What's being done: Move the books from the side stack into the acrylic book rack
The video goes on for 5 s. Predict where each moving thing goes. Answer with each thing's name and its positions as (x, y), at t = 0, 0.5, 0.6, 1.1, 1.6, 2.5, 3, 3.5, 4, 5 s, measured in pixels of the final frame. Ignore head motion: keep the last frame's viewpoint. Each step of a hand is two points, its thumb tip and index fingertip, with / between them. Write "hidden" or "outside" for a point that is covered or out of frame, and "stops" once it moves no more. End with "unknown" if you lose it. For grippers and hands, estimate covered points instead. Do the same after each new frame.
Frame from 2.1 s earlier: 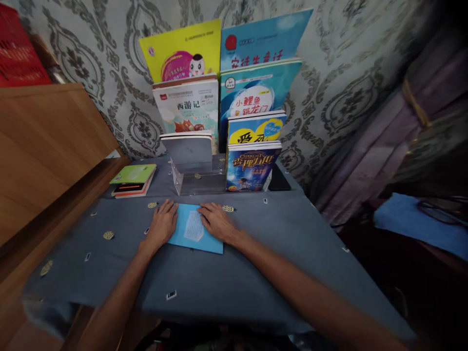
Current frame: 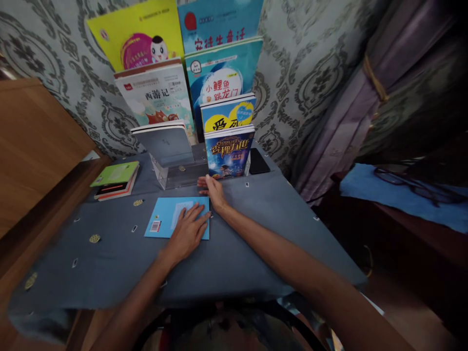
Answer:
blue paperback with a girl on the cover: (178, 217) (178, 217) (178, 218) (182, 219) (178, 219) (161, 228) (162, 227) (161, 227) (162, 228) (178, 228)
left hand: (205, 224)/(212, 213) (202, 248)/(211, 233) (199, 250)/(207, 234) (160, 216)/(161, 205) (151, 247)/(154, 237) (189, 221)/(182, 214) (188, 219)/(185, 221) (186, 218)/(184, 221) (187, 219)/(185, 222) (178, 241)/(173, 242)
right hand: (206, 173)/(198, 179) (202, 176)/(195, 182) (201, 178)/(194, 183) (190, 192)/(187, 196) (190, 199)/(186, 202) (197, 195)/(191, 198) (196, 197)/(189, 200) (196, 196)/(188, 200) (195, 199)/(188, 204) (183, 206)/(177, 201)

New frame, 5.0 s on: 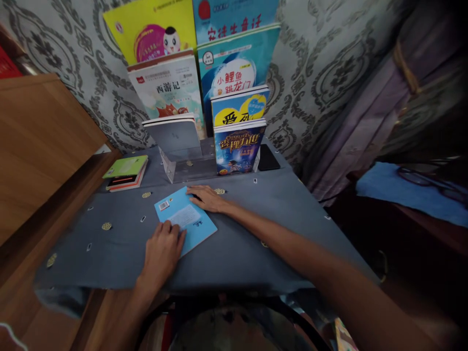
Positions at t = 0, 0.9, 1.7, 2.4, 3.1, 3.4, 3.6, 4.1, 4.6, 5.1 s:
blue paperback with a girl on the cover: (184, 220) (184, 219) (183, 220) (181, 221) (188, 192) (189, 194) (186, 217) (183, 227) (183, 227) (197, 222)
left hand: (184, 232)/(180, 233) (207, 232)/(207, 227) (173, 238)/(177, 226) (166, 238)/(185, 232) (168, 185)/(166, 197) (167, 169)/(177, 179) (177, 184)/(178, 192) (195, 206)/(197, 201) (202, 211)/(205, 200) (190, 209)/(191, 202)
right hand: (190, 199)/(184, 195) (202, 204)/(198, 214) (200, 216)/(195, 216) (197, 224)/(191, 220) (209, 197)/(198, 196) (205, 199)/(200, 205) (207, 197)/(203, 198) (210, 193)/(209, 195) (208, 199)/(208, 196) (210, 189)/(211, 188)

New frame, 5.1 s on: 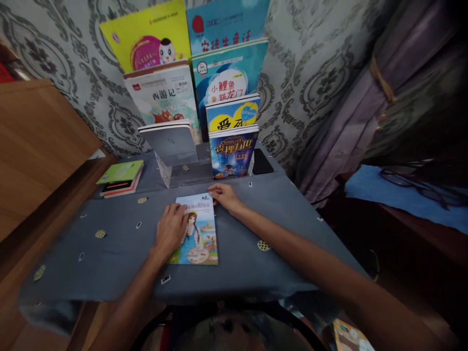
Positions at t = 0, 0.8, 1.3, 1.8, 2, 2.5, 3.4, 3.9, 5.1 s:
left hand: (187, 213)/(187, 207) (182, 207)/(185, 201) (182, 207)/(186, 201) (182, 207)/(185, 201) (182, 207)/(185, 201) (182, 207)/(185, 201) (181, 208)/(183, 201) (180, 209)/(182, 200) (175, 202)/(174, 198)
right hand: (207, 193)/(207, 192) (195, 210)/(190, 203) (205, 204)/(200, 196) (208, 223)/(199, 212) (213, 236)/(198, 225) (222, 270)/(200, 257) (223, 264)/(209, 240) (201, 220)/(198, 204) (200, 216)/(198, 200)

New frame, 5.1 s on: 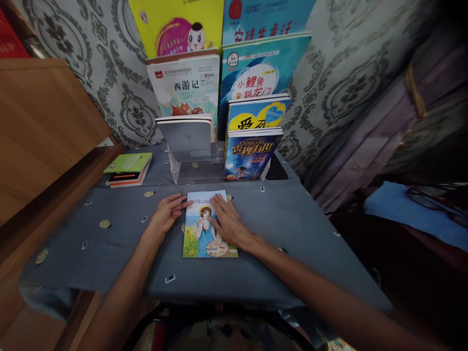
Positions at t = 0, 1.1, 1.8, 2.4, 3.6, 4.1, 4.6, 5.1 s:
blue paperback with a girl on the cover: (209, 223) (210, 226) (208, 218) (208, 216) (209, 213) (202, 201) (200, 193) (192, 164)
left hand: (184, 200)/(182, 196) (200, 205)/(198, 197) (196, 207)/(195, 195) (198, 216)/(199, 199) (198, 211)/(198, 193) (192, 204)/(189, 191) (190, 198)/(190, 185) (181, 170)/(178, 163)
right hand: (209, 217)/(208, 200) (212, 214)/(215, 192) (218, 206)/(215, 205) (219, 205)/(218, 205) (220, 207)/(217, 199) (227, 203)/(224, 207) (222, 191)/(216, 191) (211, 167)/(210, 170)

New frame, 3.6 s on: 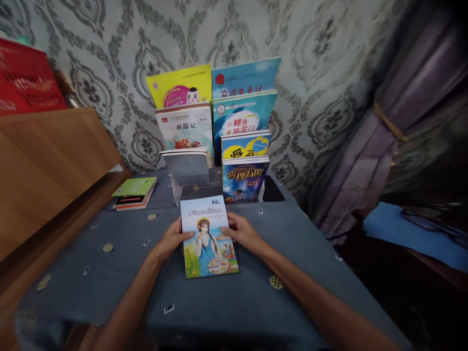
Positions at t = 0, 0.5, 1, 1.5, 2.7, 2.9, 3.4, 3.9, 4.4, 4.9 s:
blue paperback with a girl on the cover: (208, 235) (200, 223) (199, 216) (192, 188) (186, 160) (187, 165) stops
left hand: (197, 233)/(197, 215) (190, 226)/(189, 213) (189, 221)/(190, 208) (182, 193)/(179, 187) (176, 167)/(172, 162) (177, 170)/(173, 168) (174, 171)/(171, 166) (171, 165)/(174, 168) (169, 159)/(173, 167) (169, 160)/(172, 166)
right hand: (217, 229)/(215, 221) (223, 225)/(220, 229) (218, 213)/(214, 213) (209, 191)/(208, 193) (207, 161)/(206, 164) (207, 164)/(205, 166) (207, 169)/(204, 157) (205, 172)/(204, 160) stops

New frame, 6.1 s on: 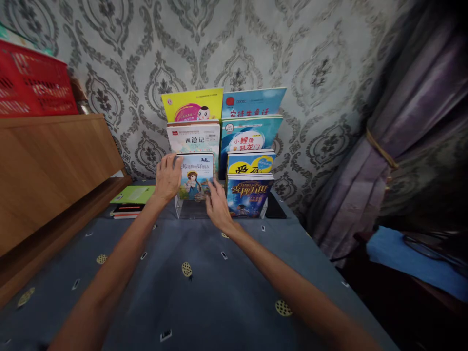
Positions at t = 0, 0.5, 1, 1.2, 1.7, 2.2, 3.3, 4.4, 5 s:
light green paperback: (134, 195) (134, 195) (134, 195) (134, 195) (134, 195) (134, 195) (133, 197) (139, 226) (146, 235)
left hand: (180, 169)/(184, 158) (181, 171)/(184, 156) (173, 172)/(172, 155) (172, 176)/(167, 161) (176, 178)/(177, 168) (176, 181)/(178, 169) (148, 209)/(144, 207) (152, 246)/(149, 240) (134, 229)/(128, 223)
right hand: (208, 197)/(205, 181) (207, 236)/(197, 223) (210, 238)/(202, 225) (207, 219)/(207, 199) (203, 185)/(213, 170) (204, 188)/(212, 171) (200, 247)/(196, 228) stops

